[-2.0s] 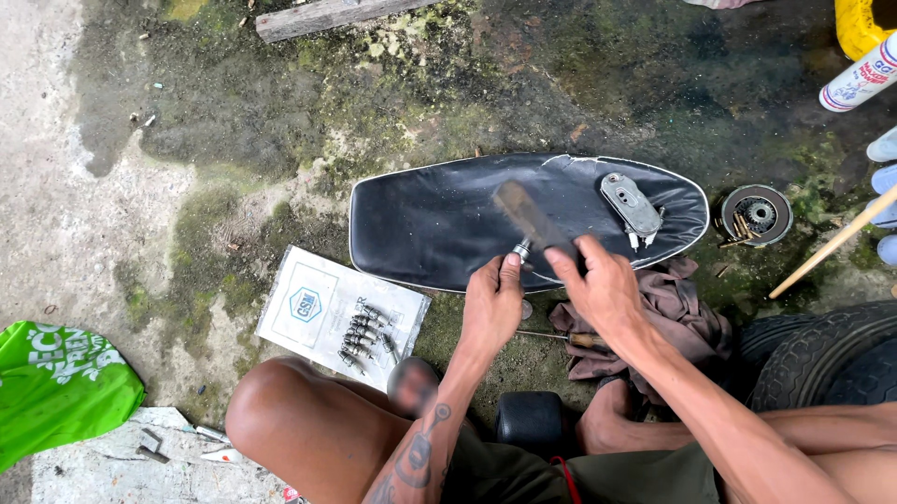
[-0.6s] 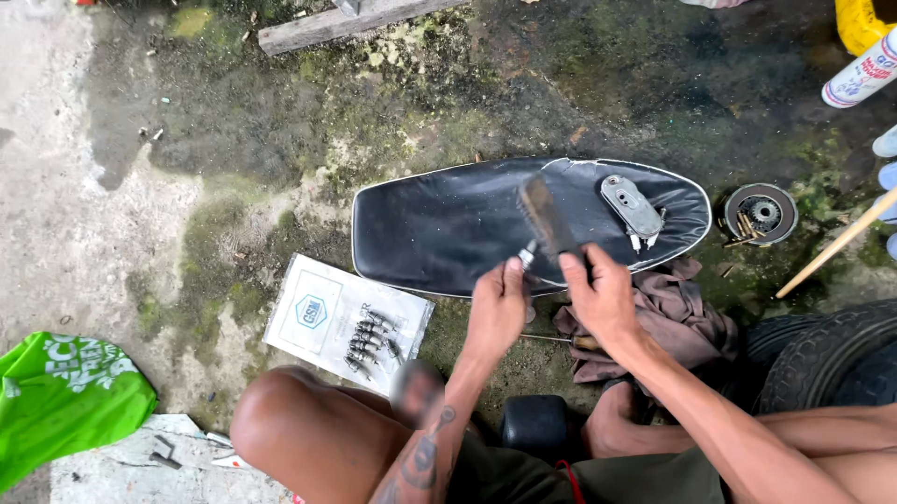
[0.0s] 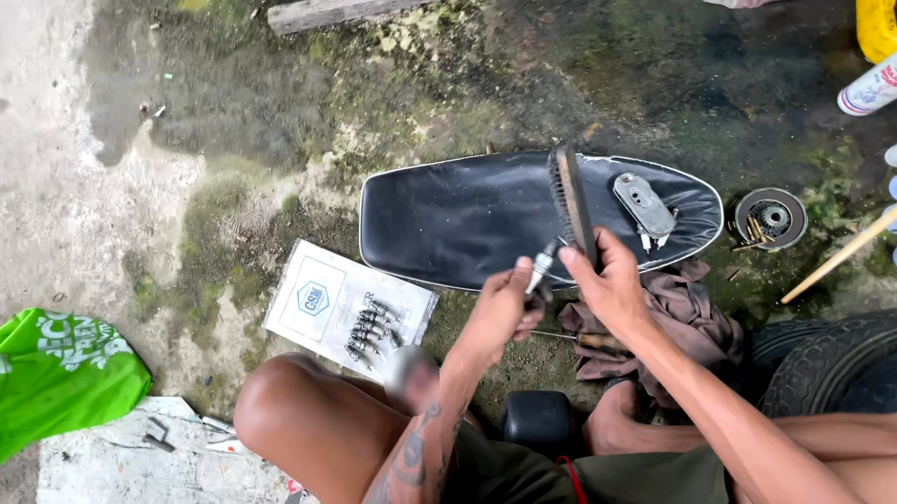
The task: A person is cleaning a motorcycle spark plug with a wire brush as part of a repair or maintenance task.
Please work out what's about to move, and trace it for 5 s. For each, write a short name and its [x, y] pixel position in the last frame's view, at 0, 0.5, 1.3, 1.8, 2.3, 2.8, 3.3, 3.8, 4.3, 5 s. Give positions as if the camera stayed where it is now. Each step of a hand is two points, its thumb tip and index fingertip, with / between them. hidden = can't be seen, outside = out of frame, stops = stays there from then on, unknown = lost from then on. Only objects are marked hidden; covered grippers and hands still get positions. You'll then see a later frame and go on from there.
wooden-handled wire brush: [573, 203] [566, 201] [571, 214] [551, 231] [547, 239] [552, 241] [549, 242] [563, 203] [547, 228] [562, 216]
spark plug: [541, 265] [547, 271] [543, 261] [527, 258] [540, 277] [517, 247] [507, 248] [526, 251] [534, 260] [537, 259]
left hand: [524, 256]/[553, 297] [534, 259]/[553, 304] [535, 268]/[546, 273] [513, 253]/[545, 283] [528, 267]/[549, 295] [500, 248]/[533, 273] [489, 247]/[520, 281] [514, 255]/[535, 257] [521, 256]/[540, 266] [520, 256]/[536, 272]
right hand: [568, 249]/[573, 255] [564, 253]/[567, 253] [574, 263]/[584, 255] [555, 271]/[567, 265] [552, 279]/[570, 269] [557, 282]/[570, 276] [564, 278]/[570, 280] [581, 245]/[578, 260] [561, 270]/[566, 272] [579, 256]/[573, 266]

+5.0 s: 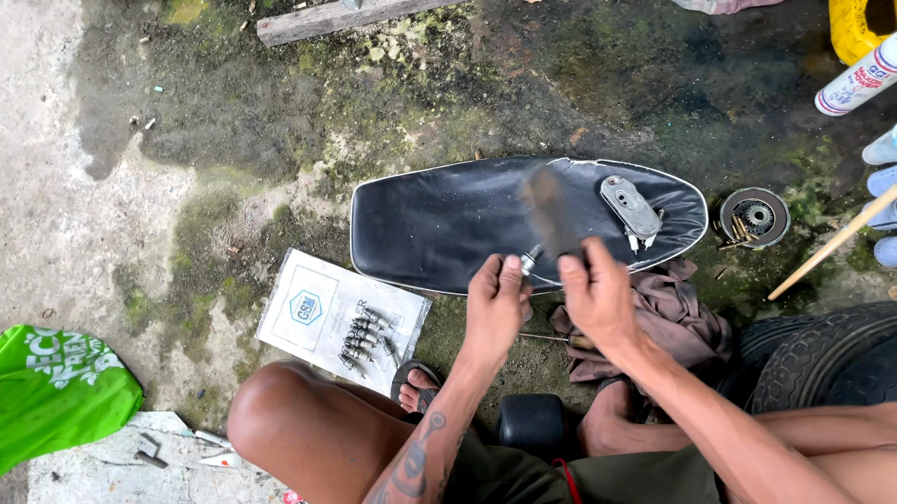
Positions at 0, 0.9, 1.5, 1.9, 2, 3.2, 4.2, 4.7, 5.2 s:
wooden-handled wire brush: [554, 218] [528, 240] [548, 231] [549, 227] [549, 226] [550, 229] [544, 225] [540, 237] [546, 224]
spark plug: [528, 260] [524, 280] [509, 254] [503, 254] [512, 247] [511, 257] [526, 263] [515, 253] [525, 262]
left hand: [512, 258]/[528, 273] [509, 263]/[520, 287] [489, 242]/[503, 267] [486, 244]/[511, 261] [508, 252]/[518, 262] [520, 257]/[522, 258] [514, 257]/[531, 279] [512, 252]/[521, 264] [513, 263]/[537, 280]
right hand: [570, 258]/[564, 268] [546, 278]/[558, 287] [566, 266]/[567, 285] [564, 262]/[567, 287] [569, 258]/[569, 287] [571, 261]/[564, 292] [560, 262]/[567, 285] [568, 269]/[574, 298] [571, 259]/[569, 288]

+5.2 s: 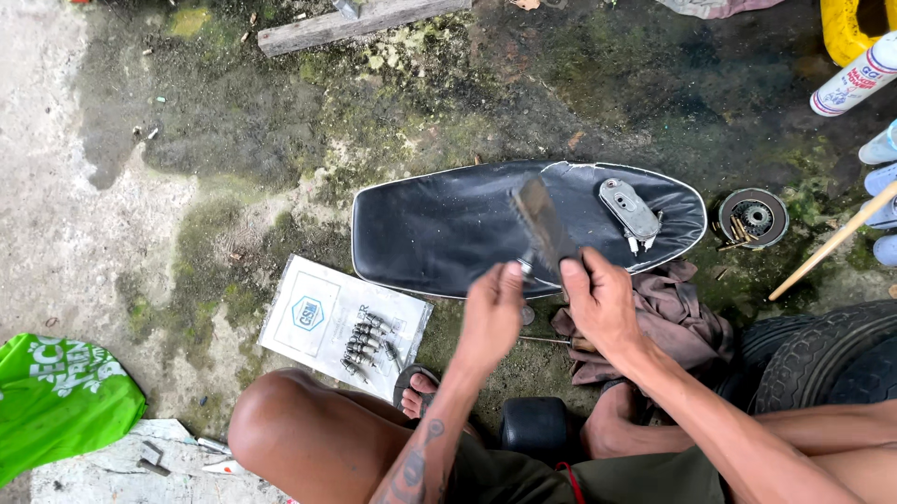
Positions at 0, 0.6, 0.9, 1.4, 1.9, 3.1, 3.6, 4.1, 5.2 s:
wooden-handled wire brush: [545, 227] [539, 247] [552, 227] [534, 245] [555, 212] [560, 209] [542, 221] [533, 228] [536, 240]
spark plug: [524, 265] [497, 250] [501, 259] [507, 258] [539, 271] [508, 252] [516, 258] [513, 265] [503, 259]
left hand: [512, 265]/[537, 282] [484, 255]/[509, 267] [519, 267]/[511, 255] [502, 261]/[524, 267] [533, 278]/[544, 282] [502, 261]/[524, 266] [506, 266]/[524, 268] [514, 269]/[520, 270] [498, 264]/[506, 263]
right hand: [570, 261]/[569, 290] [558, 281]/[564, 307] [580, 259]/[567, 291] [558, 281]/[566, 297] [577, 249]/[572, 281] [586, 242]/[572, 289] [565, 250]/[572, 284] [559, 258]/[572, 277] [565, 267]/[577, 281]

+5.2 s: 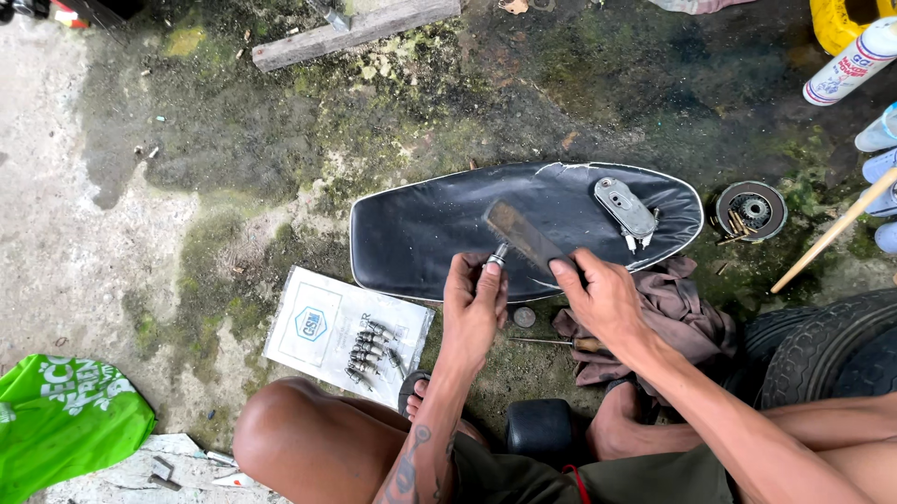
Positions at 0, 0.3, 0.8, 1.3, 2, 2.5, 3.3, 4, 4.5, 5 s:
spark plug: [496, 259] [491, 258] [516, 280] [489, 264] [514, 282] [509, 265] [511, 274] [519, 279] [502, 270] [500, 273]
left hand: [491, 264]/[498, 264] [486, 264]/[492, 261] [523, 284]/[521, 277] [495, 261]/[493, 252] [530, 288]/[526, 279] [517, 272]/[515, 259] [517, 282]/[519, 271] [526, 279]/[526, 274] [509, 273]/[510, 256] [505, 274]/[504, 261]
right hand: [558, 265]/[570, 279] [546, 280]/[557, 291] [543, 267]/[561, 288] [540, 275]/[555, 285] [542, 265]/[561, 285] [557, 252]/[560, 285] [554, 261]/[556, 295] [548, 259]/[563, 289] [546, 264]/[557, 295] [547, 267]/[560, 298]

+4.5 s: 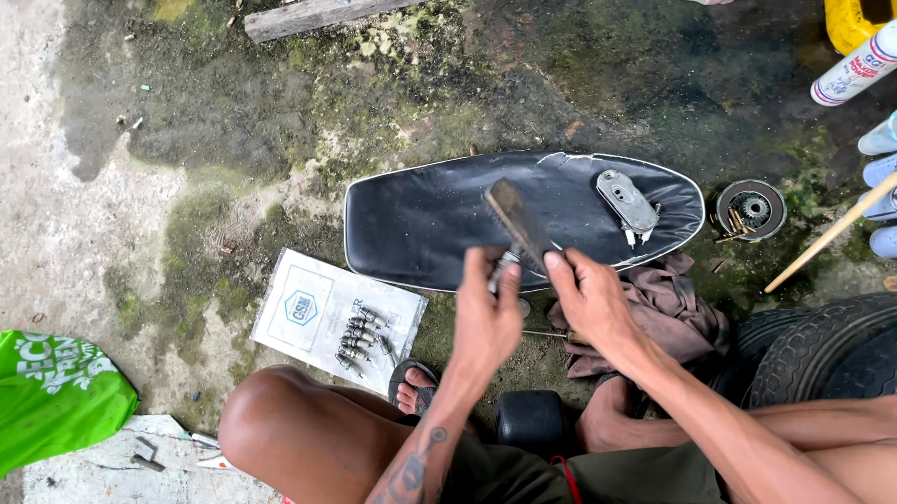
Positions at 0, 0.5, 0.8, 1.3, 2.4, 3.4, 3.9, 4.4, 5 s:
wooden-handled wire brush: [520, 227] [519, 235] [519, 234] [517, 243] [521, 228] [521, 238] [516, 230] [544, 207] [522, 234]
spark plug: [505, 265] [503, 268] [511, 271] [479, 258] [512, 272] [491, 262] [502, 266] [519, 261] [498, 251]
left hand: [512, 267]/[513, 250] [509, 269]/[507, 255] [519, 274]/[517, 260] [483, 259]/[482, 244] [525, 273]/[523, 261] [494, 261]/[497, 251] [508, 260]/[511, 254] [519, 261]/[526, 267] [489, 261]/[508, 247]
right hand: [550, 259]/[558, 290] [550, 263]/[562, 294] [549, 265]/[559, 296] [549, 278]/[562, 303] [554, 269]/[559, 301] [546, 279]/[561, 302] [545, 267]/[563, 289] [575, 236]/[578, 277] [554, 265]/[569, 274]

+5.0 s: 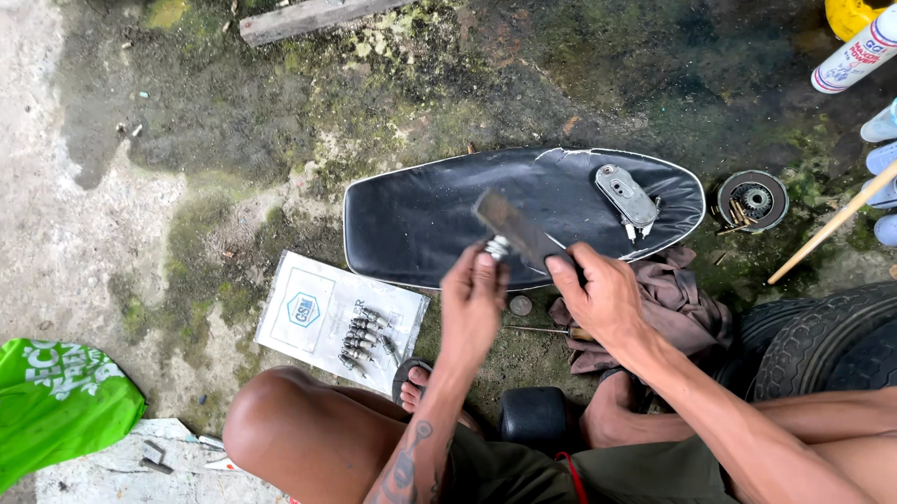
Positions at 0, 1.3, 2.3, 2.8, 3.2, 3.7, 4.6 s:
wooden-handled wire brush: [520, 231] [521, 219] [522, 231] [517, 228] [516, 232] [510, 243] [498, 224]
spark plug: [496, 249] [504, 247] [508, 259] [504, 257] [485, 244] [467, 244] [459, 247]
left hand: [487, 259]/[506, 245] [496, 261]/[503, 237] [508, 260]/[523, 263] [498, 251]/[519, 247] [465, 250]/[469, 246] [448, 249]/[465, 233] [451, 253]/[454, 236]
right hand: [553, 262]/[567, 271] [547, 250]/[566, 290] [553, 263]/[566, 289] [547, 262]/[545, 296] [544, 268]/[542, 302] [539, 278]/[541, 314] [522, 261]/[530, 292]

